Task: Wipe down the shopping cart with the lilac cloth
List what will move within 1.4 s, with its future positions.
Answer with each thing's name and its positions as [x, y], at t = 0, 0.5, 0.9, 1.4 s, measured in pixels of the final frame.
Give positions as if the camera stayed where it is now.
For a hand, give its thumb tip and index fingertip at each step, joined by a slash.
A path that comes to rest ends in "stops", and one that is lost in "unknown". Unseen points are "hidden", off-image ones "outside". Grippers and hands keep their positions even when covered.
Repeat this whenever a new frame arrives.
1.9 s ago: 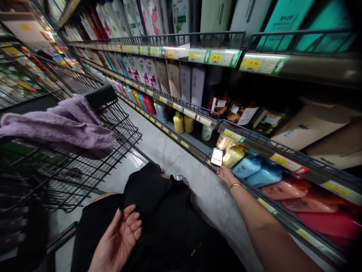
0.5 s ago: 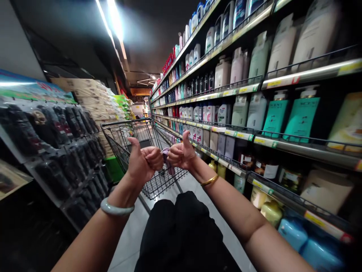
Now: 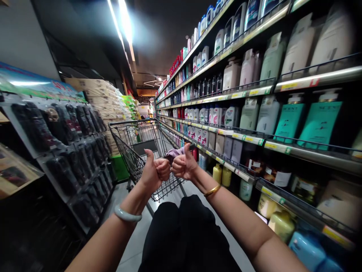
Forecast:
lilac cloth: [174, 155] [182, 160] [166, 155] [167, 160]
black wire shopping cart: [148, 151] [152, 149] [154, 150] [156, 149]
left hand: [147, 147]/[158, 169] [164, 149]/[159, 159] [161, 156]/[158, 164] [163, 156]/[159, 164]
right hand: [189, 141]/[185, 164] [161, 157]/[173, 158] [161, 158]/[163, 157] [168, 160]/[169, 158]

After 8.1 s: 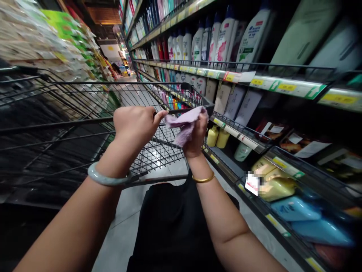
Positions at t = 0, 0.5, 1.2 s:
lilac cloth: hidden [170, 133] [181, 125]
black wire shopping cart: [110, 132] [104, 133] [128, 138]
left hand: [169, 112]/[153, 122] [165, 110]/[154, 121] [170, 106]/[157, 112]

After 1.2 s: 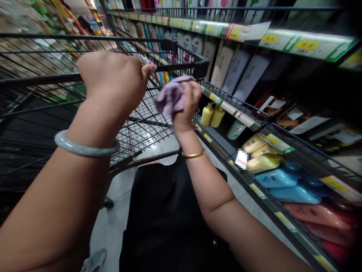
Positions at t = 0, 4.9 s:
lilac cloth: [171, 97] [148, 96]
right hand: [175, 93]/[172, 84] [162, 90]/[158, 89]

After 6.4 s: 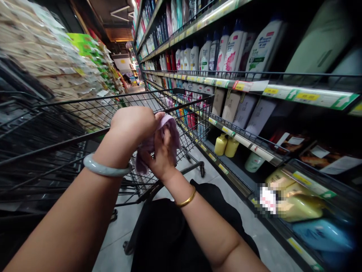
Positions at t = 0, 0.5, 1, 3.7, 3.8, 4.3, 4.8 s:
lilac cloth: [164, 136] [172, 137] [170, 121] [177, 145] [174, 139] [148, 141] [144, 143]
left hand: [164, 114]/[147, 123] [165, 114]/[148, 122] [165, 113]/[149, 122] [118, 129]/[103, 141] [120, 128]/[105, 138] [124, 128]/[113, 142] [132, 125]/[118, 142]
right hand: [139, 151]/[155, 126] [175, 134]/[170, 129] [170, 128]/[172, 118] [180, 138]/[179, 131] [173, 139]/[173, 132] [154, 143]/[150, 136] [157, 141]/[153, 134]

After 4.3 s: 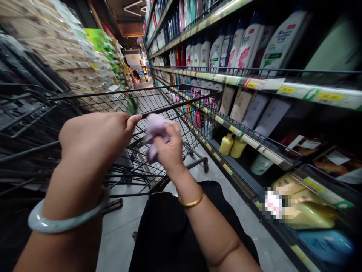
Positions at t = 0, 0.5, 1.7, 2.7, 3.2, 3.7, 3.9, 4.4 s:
lilac cloth: [156, 134] [152, 135] [189, 147] [179, 147] [161, 147] [155, 152] [174, 141] [180, 142]
left hand: [134, 120]/[123, 133] [142, 117]/[128, 134] [149, 114]/[138, 133] [147, 116]/[134, 132] [146, 116]/[130, 132] unknown
right hand: [161, 136]/[158, 129] [164, 135]/[162, 128] [192, 136]/[193, 135] [180, 138]/[180, 133] [166, 142]/[165, 137] [161, 145]/[160, 142] [180, 138]/[180, 134] [185, 138]/[186, 133]

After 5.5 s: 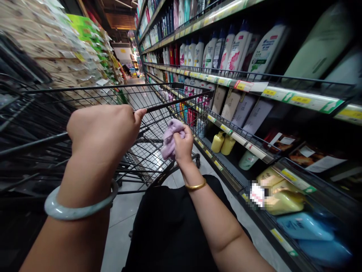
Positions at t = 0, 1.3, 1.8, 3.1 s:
lilac cloth: [171, 138] [173, 148] [164, 144] [133, 148]
left hand: [143, 110]/[126, 127] [141, 110]/[125, 126] [143, 111]/[132, 124] [103, 120]/[75, 141]
right hand: [177, 134]/[177, 129] [176, 141]/[175, 138] [168, 140]/[166, 137] [148, 140]/[140, 132]

